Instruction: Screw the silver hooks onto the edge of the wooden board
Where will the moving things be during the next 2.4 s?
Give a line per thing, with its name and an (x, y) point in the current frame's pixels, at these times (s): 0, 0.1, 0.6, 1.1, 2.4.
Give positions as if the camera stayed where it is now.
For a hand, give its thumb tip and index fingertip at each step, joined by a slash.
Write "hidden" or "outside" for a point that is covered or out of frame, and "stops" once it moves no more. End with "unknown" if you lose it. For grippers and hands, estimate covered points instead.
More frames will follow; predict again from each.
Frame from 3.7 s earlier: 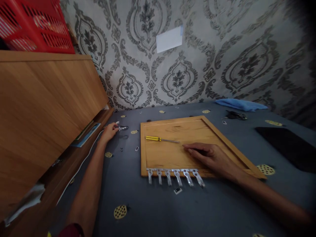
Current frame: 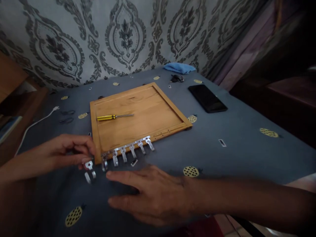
silver metal hook: (89, 170) (96, 181) (114, 186) (139, 159) (163, 126)
left hand: (90, 155)/(91, 157) (96, 167)/(102, 168) (110, 183)/(116, 180) (131, 147)/(131, 144) (153, 153)/(144, 143)
right hand: (129, 205)/(109, 200) (128, 218)/(109, 211) (126, 217)/(111, 216) (153, 186)/(137, 190) (169, 135)/(158, 134)

